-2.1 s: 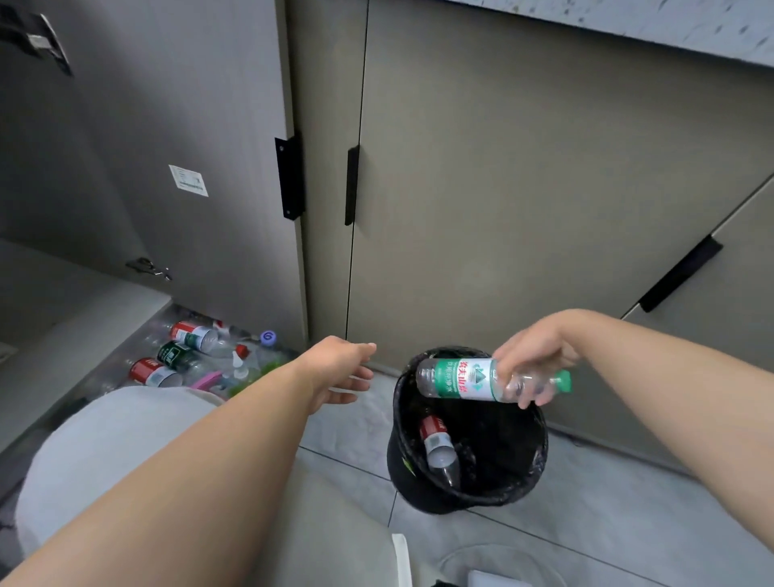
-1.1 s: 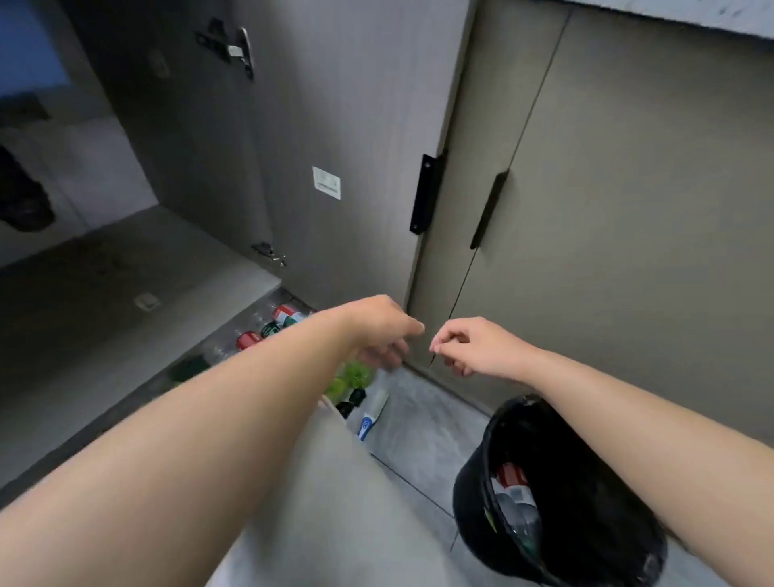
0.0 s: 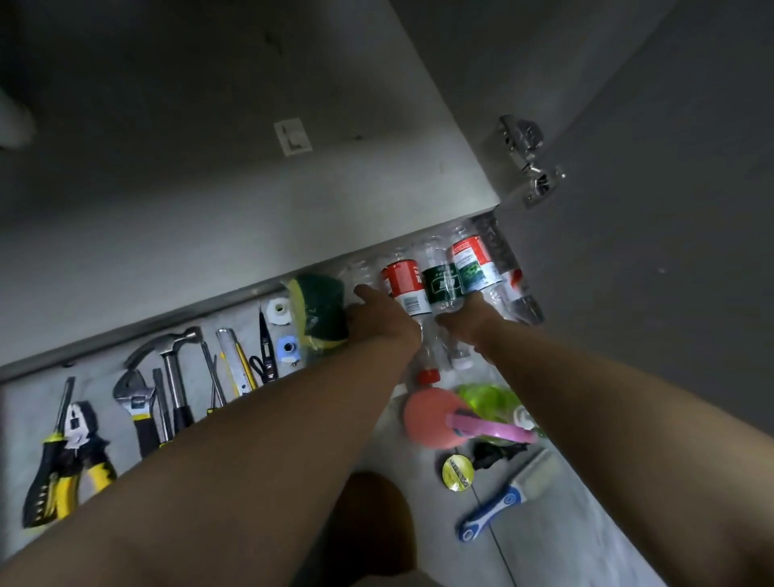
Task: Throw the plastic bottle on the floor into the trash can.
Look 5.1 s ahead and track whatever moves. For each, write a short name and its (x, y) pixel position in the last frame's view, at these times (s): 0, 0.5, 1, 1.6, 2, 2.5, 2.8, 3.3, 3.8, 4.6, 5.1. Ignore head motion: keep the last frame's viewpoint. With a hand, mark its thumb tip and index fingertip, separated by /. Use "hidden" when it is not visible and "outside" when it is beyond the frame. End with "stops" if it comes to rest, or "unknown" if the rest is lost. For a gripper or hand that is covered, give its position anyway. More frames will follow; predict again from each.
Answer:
white-capped bottle with dark green label: (444, 293) (458, 287) (502, 304) hidden hidden outside outside hidden hidden hidden hidden
clear bottle with light blue label: (363, 281) (396, 336) (392, 307) outside outside outside outside outside outside outside outside
left hand: (410, 326)/(353, 285) (408, 306)/(379, 310) (411, 292)/(414, 304) unknown
right hand: (436, 319)/(457, 303) (454, 303)/(459, 299) (489, 287)/(492, 305) unknown

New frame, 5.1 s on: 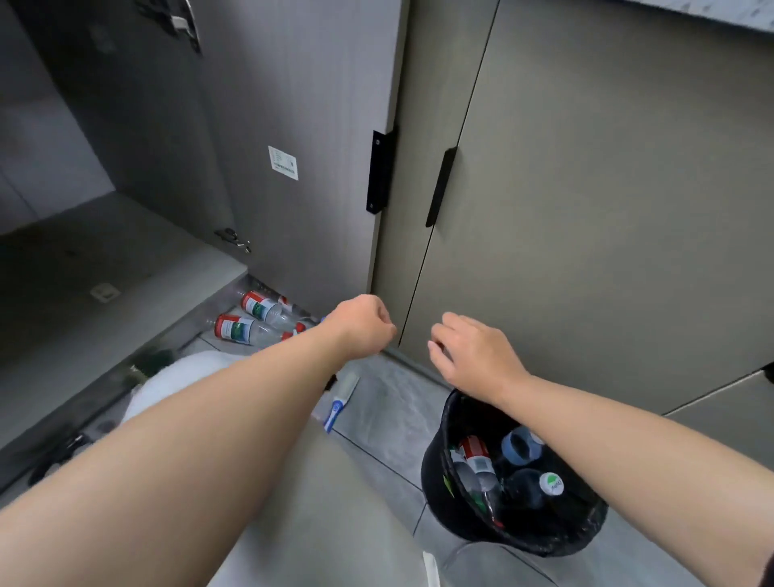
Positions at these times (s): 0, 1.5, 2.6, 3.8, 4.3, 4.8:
red-capped bottle with red label: (247, 332) (198, 344) (180, 319) (437, 360) (437, 354) (498, 388)
red-capped bottle with red label: (269, 311) (269, 311) (237, 305) (512, 422) (503, 463) (503, 463)
left hand: (392, 327)/(392, 332) (188, 325)/(204, 336) (180, 300)/(199, 317) (451, 374)/(440, 373) (450, 339)/(438, 361) (466, 375)/(454, 371)
right hand: (437, 341)/(451, 350) (188, 339)/(207, 355) (225, 303)/(241, 305) (518, 423)/(530, 408) (478, 367)/(476, 379) (490, 386)/(487, 380)

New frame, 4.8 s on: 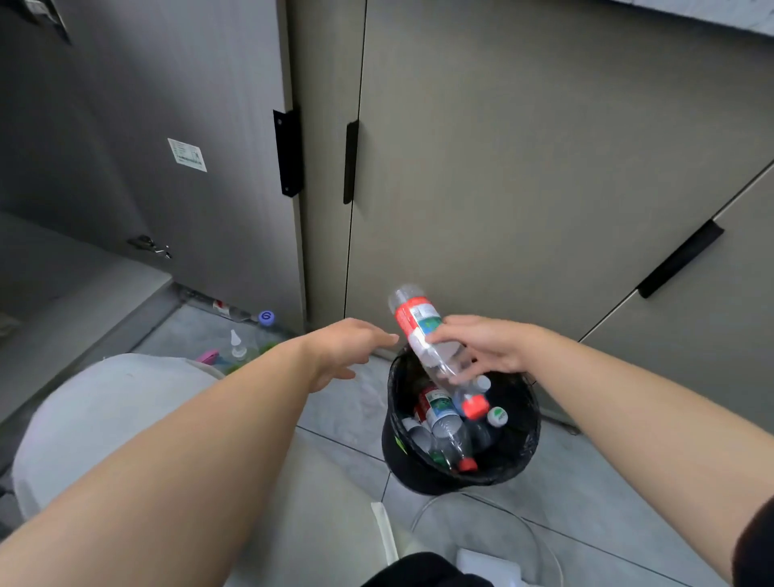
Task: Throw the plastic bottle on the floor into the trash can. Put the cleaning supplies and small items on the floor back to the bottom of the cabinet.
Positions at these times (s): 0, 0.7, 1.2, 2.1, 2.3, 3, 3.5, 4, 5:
red-capped bottle with red label: (433, 345) (426, 419) (426, 419) (426, 419) (426, 419) (426, 419) (426, 419) (426, 419) hidden
white-capped bottle with white and red label: (223, 306) (223, 306) (223, 306) (223, 306) (214, 325) (187, 287) (441, 333) (459, 410) hidden
left hand: (401, 337)/(392, 338) (335, 311)/(336, 317) (109, 352)/(117, 354) (121, 409)/(118, 391) (119, 411)/(117, 392) (134, 344)/(137, 336) (344, 296)/(338, 299) (338, 338)/(339, 349) (180, 365)/(180, 348)
right hand: (426, 344)/(426, 342) (412, 365)/(418, 367) (203, 314)/(201, 309) (179, 349)/(176, 320) (188, 345)/(201, 308) (152, 292)/(174, 272) (438, 341)/(444, 314) (462, 400)/(470, 373) (249, 347)/(235, 334)

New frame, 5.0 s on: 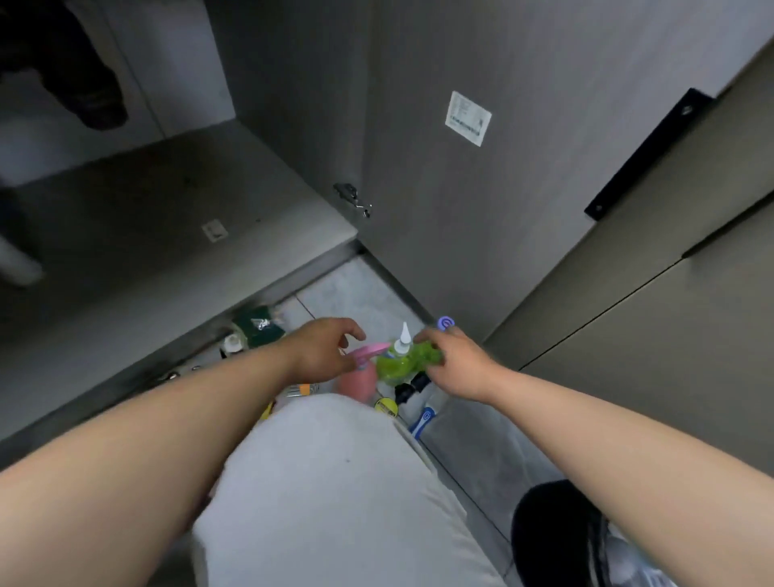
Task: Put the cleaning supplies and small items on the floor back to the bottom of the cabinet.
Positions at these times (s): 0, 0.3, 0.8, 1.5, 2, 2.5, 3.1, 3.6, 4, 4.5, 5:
pink spray bottle: (359, 378) (376, 360) (334, 333) (326, 322) (331, 292) (367, 287) stops
green soap bottle with white pump: (395, 361) (396, 362) (372, 311) (348, 264) stops
purple-capped bottle of green liquid: (433, 345) (433, 345) (433, 345) (433, 345) (433, 345) (433, 345) (433, 345) (410, 339) (344, 315) (327, 278) (328, 277)
small black bundle: (411, 387) (411, 387) (411, 387) (411, 387) (411, 387) (411, 387) (411, 387) (411, 387) (411, 387) (404, 387) (364, 327)
left hand: (362, 364)/(364, 339) (367, 366)/(368, 350) (321, 301)/(321, 303) (318, 300)/(322, 297) (330, 279)/(317, 289) (300, 300)/(308, 304) (334, 314)/(340, 316) (368, 344)/(365, 321) (351, 330)/(333, 296) (334, 279)/(312, 265) (352, 361)/(355, 363)
right hand: (430, 366)/(416, 340) (406, 349)/(396, 334) (372, 278)/(376, 262) (357, 250)/(354, 241) (323, 324)/(339, 299) (359, 287)/(379, 278) (384, 333)/(382, 325) (414, 312)/(410, 304) (350, 298)/(357, 286) (406, 388)/(409, 380) (367, 329)/(366, 322)

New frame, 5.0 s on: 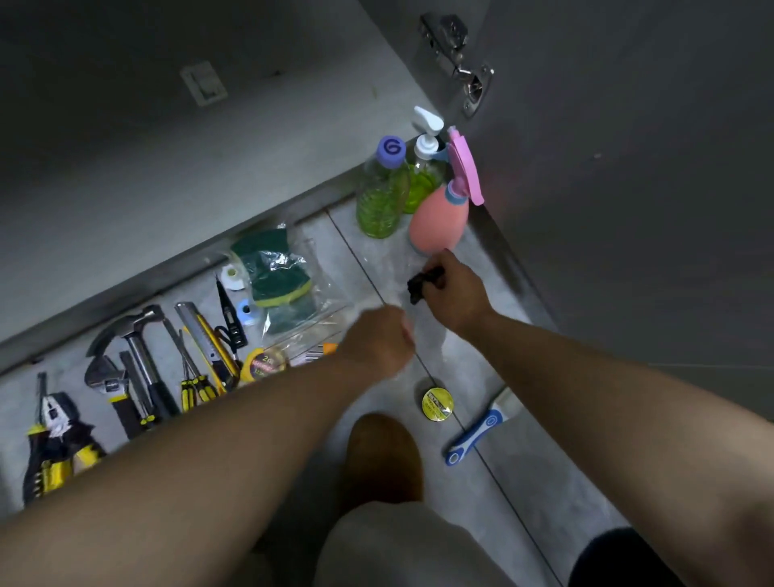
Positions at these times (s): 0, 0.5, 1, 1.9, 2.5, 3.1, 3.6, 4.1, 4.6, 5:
small black bundle: (424, 283) (390, 258) (375, 265) (386, 256) stops
round yellow-labelled tape roll: (437, 403) (441, 409) (408, 335) (408, 276) (414, 266) stops
blue and white brush: (489, 421) (489, 421) (489, 421) (489, 421) (472, 432) (501, 416) (361, 288) (340, 263) stops
clear bag of green sponges: (278, 278) (278, 278) (278, 278) (278, 278) (278, 278) (278, 278) (246, 278) (249, 280) (260, 275) (405, 326)
left hand: (403, 339)/(407, 338) (418, 411)/(444, 379) (404, 332)/(400, 323) (397, 179)/(384, 142) (403, 190)/(378, 143) (316, 334)/(302, 269) (274, 333)/(287, 261) (276, 292)/(236, 272) (273, 305)/(267, 276) (318, 318)/(328, 294)
right hand: (429, 288)/(429, 274) (401, 295)/(392, 246) (368, 244)/(376, 213) (419, 284)/(422, 268) (471, 382)/(488, 407) (465, 427)/(487, 437) (366, 332)/(381, 320) (304, 259)/(315, 269) (266, 281)/(278, 288) (408, 319)/(396, 321)

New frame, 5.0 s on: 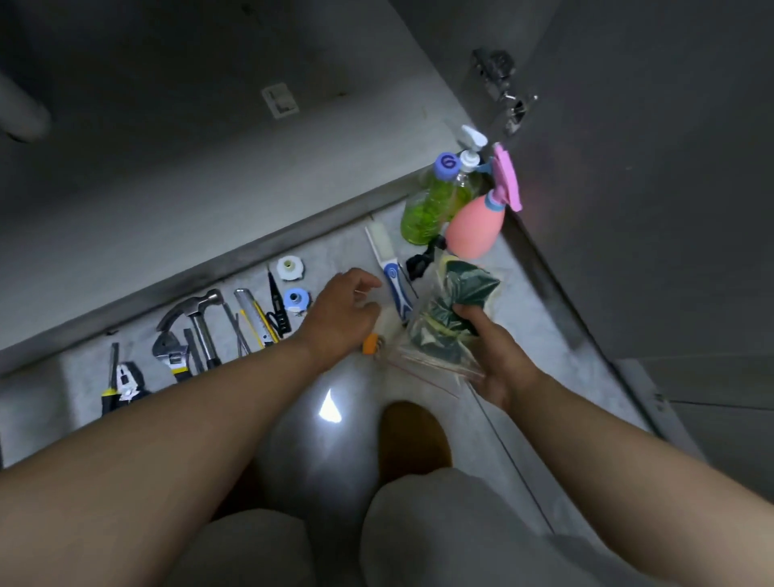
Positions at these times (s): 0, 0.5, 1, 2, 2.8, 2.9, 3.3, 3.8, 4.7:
clear bag of green sponges: (450, 315) (503, 287) (512, 284) stops
hex key set in orange holder: (371, 345) (371, 345) (371, 345) (371, 345) (366, 344) (366, 338) (383, 332) (362, 382) (362, 382)
small white spool: (289, 267) (289, 267) (289, 267) (285, 269) (300, 276) (300, 276) (310, 271) (317, 275) (354, 261)
small blue spool: (296, 299) (296, 299) (296, 299) (296, 299) (296, 299) (296, 299) (296, 299) (296, 299) (372, 310)
black tester pen: (278, 304) (278, 304) (278, 304) (278, 304) (279, 309) (286, 310) (293, 313) (301, 318) (307, 322)
left hand: (371, 304)/(380, 284) (331, 309)/(344, 298) (228, 325)/(238, 307) (298, 318)/(308, 290) (319, 357)/(313, 317) (317, 348)/(309, 316) (329, 308)/(328, 285) (305, 288)/(321, 268) (322, 343)/(324, 312)
right hand: (450, 310)/(437, 314) (504, 275)/(497, 292) (427, 305)/(440, 304) (303, 294)/(277, 261) (370, 345)/(370, 325) (372, 340)/(369, 323) (387, 352)/(376, 340) (348, 314)/(338, 286) (372, 357)/(363, 331)

